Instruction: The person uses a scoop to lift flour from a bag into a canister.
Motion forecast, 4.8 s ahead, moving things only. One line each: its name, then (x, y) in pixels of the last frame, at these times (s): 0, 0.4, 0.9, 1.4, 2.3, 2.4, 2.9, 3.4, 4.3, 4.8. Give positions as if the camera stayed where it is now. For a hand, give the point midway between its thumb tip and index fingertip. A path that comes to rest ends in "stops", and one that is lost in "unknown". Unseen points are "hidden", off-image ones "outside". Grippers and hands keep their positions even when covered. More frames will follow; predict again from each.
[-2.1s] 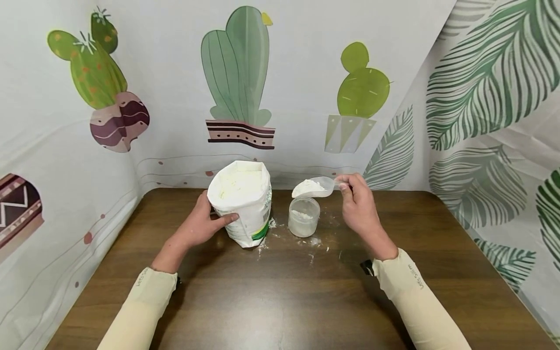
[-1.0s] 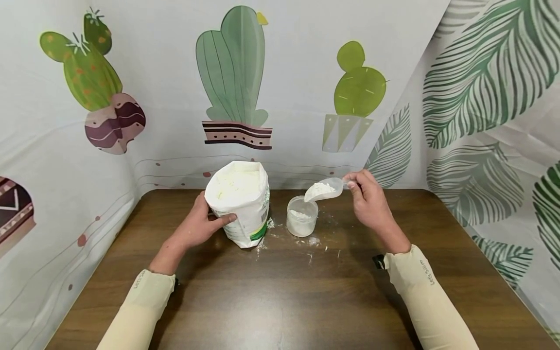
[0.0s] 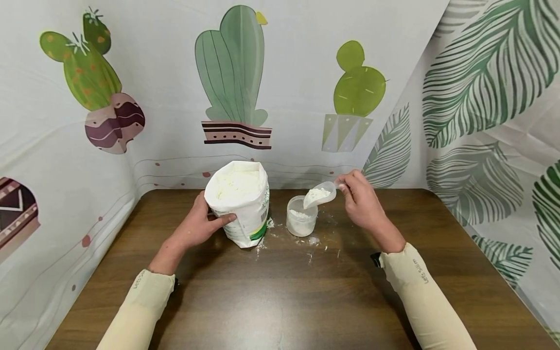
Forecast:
translucent plastic scoop: (324, 193) (321, 194) (320, 195) (319, 197) (318, 198) (318, 197) (320, 195) (322, 192) (320, 183) (309, 176)
right hand: (341, 185) (337, 185) (334, 186) (332, 188) (329, 189) (330, 188) (337, 186) (339, 184) (341, 177) (330, 170)

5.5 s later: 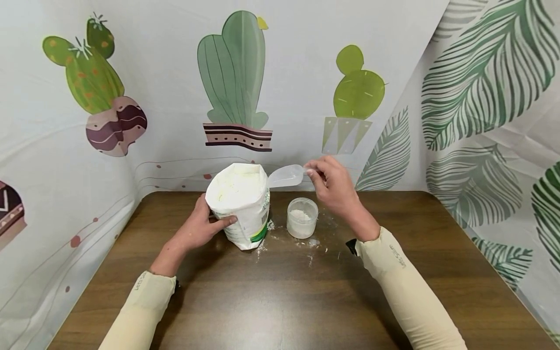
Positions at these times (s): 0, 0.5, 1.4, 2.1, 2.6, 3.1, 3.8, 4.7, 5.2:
translucent plastic scoop: (291, 175) (277, 176) (268, 177) (261, 180) (259, 182) (257, 184) (254, 186) stops
right hand: (308, 170) (293, 170) (277, 166) (268, 167) (265, 171) (264, 175) (261, 179) stops

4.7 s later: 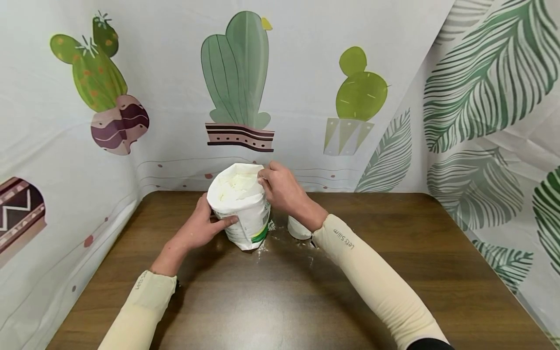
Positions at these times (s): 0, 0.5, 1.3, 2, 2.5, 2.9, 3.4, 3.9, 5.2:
translucent plastic scoop: (252, 187) (252, 186) (253, 186) (254, 184) (256, 182) (259, 180) (264, 180) (271, 180) (297, 183)
right hand: (261, 182) (262, 180) (266, 176) (271, 174) (275, 173) (279, 174) (284, 175) (291, 176) (318, 181)

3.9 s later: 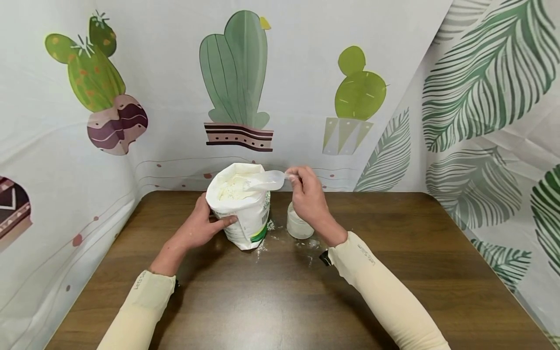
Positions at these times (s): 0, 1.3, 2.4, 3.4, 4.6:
translucent plastic scoop: (270, 180) (296, 183) (322, 188) (333, 194) (326, 196)
right hand: (290, 176) (317, 181) (343, 184) (353, 189) (344, 188)

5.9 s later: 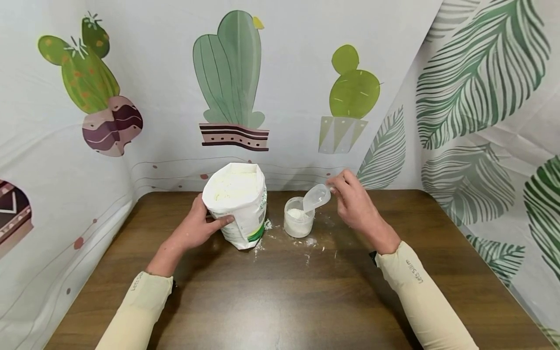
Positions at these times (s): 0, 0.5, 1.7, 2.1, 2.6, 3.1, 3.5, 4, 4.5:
translucent plastic scoop: (318, 195) (320, 194) (310, 183) (300, 179) (290, 176) (280, 173) (276, 170) (269, 170) (263, 171)
right hand: (332, 185) (335, 185) (328, 178) (319, 174) (307, 169) (295, 166) (288, 162) (278, 161) (270, 160)

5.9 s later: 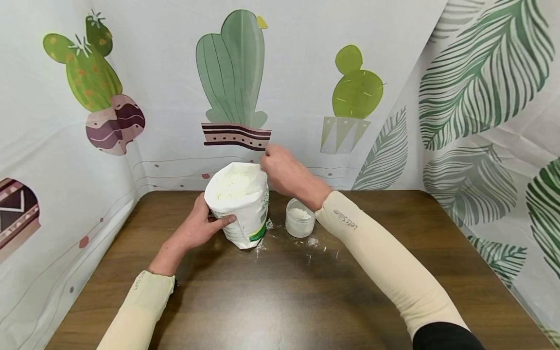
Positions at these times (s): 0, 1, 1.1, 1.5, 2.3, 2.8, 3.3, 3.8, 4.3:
translucent plastic scoop: (258, 179) (254, 182) (254, 182) (253, 183) stops
right hand: (266, 168) (262, 170) (262, 171) (260, 175) (257, 178) (256, 179) (256, 178) stops

